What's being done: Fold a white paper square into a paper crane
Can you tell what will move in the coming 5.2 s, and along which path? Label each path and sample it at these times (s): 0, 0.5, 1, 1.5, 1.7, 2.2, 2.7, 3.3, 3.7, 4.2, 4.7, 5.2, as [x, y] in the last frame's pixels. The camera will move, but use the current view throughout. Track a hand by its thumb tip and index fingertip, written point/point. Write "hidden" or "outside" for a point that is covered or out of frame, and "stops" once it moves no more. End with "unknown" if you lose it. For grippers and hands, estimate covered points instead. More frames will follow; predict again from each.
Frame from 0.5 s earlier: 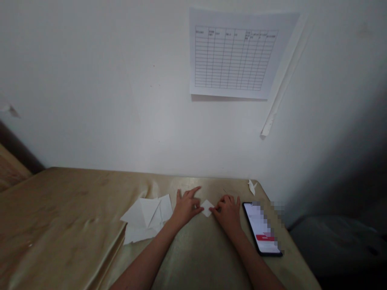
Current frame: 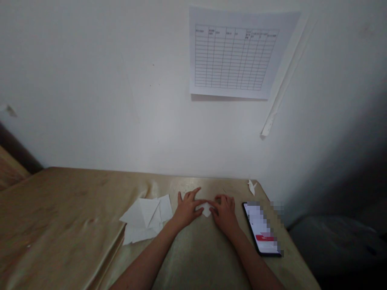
left hand: [201, 210]/[207, 202] [202, 211]/[207, 202] [201, 211]/[199, 211] [203, 213]/[203, 207] [203, 213]/[204, 207] [204, 217]/[206, 210] [205, 214]/[205, 211] [202, 212]/[204, 205] stops
right hand: [213, 208]/[208, 201] [212, 208]/[210, 204] [212, 208]/[216, 210] [214, 207]/[215, 202] [217, 207]/[213, 205] [216, 210]/[213, 208] [215, 209]/[213, 208] [214, 206]/[212, 205] stops

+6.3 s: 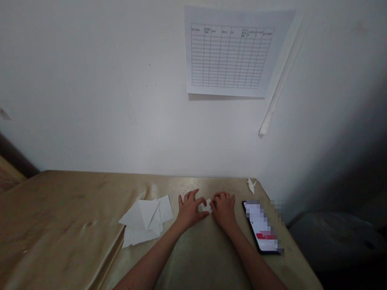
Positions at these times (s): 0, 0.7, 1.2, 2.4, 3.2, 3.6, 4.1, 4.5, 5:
right hand: [213, 202]/[212, 202] [213, 203]/[214, 202] [214, 203]/[213, 203] [216, 200]/[216, 201] [212, 206]/[215, 200] [210, 213]/[214, 200] [214, 207]/[214, 202] [211, 208]/[213, 203] [215, 200]/[216, 201]

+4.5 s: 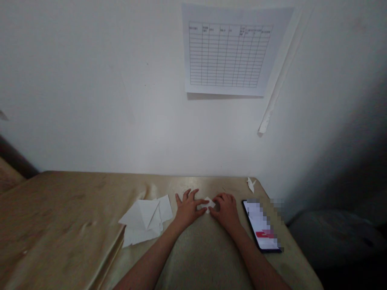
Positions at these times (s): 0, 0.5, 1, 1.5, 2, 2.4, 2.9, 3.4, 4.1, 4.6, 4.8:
right hand: [211, 207]/[213, 202] [215, 199]/[215, 201] [215, 199]/[216, 200] [213, 204]/[215, 200] [211, 211]/[215, 200] [211, 209]/[214, 200] [214, 200]/[215, 200] [212, 206]/[211, 200] [212, 211]/[209, 202] [217, 208]/[208, 203] [218, 208]/[208, 204]

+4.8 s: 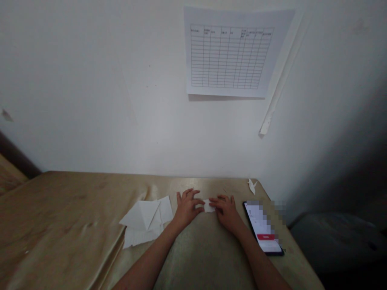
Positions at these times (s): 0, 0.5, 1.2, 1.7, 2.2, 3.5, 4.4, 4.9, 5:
right hand: [219, 210]/[209, 205] [214, 213]/[209, 207] [212, 206]/[211, 208] [213, 205]/[214, 207] [212, 204]/[213, 206] stops

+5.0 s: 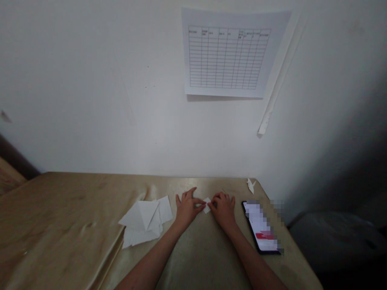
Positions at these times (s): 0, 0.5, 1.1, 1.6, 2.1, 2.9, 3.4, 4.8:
right hand: [210, 203]/[211, 205] [209, 204]/[212, 205] [214, 205]/[212, 205] [217, 206]/[212, 205] [210, 206]/[211, 204] [217, 207]/[211, 204] [210, 206]/[211, 204] [217, 207]/[212, 201]

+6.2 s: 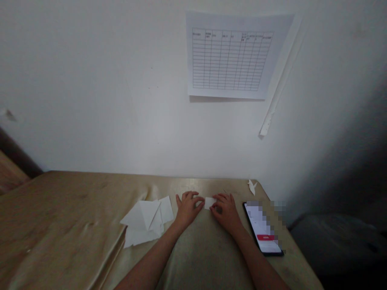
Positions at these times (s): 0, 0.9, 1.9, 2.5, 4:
left hand: [203, 204]/[205, 202] [205, 209]/[207, 201] [204, 209]/[203, 206] [207, 213]/[204, 207] [202, 216]/[205, 207]

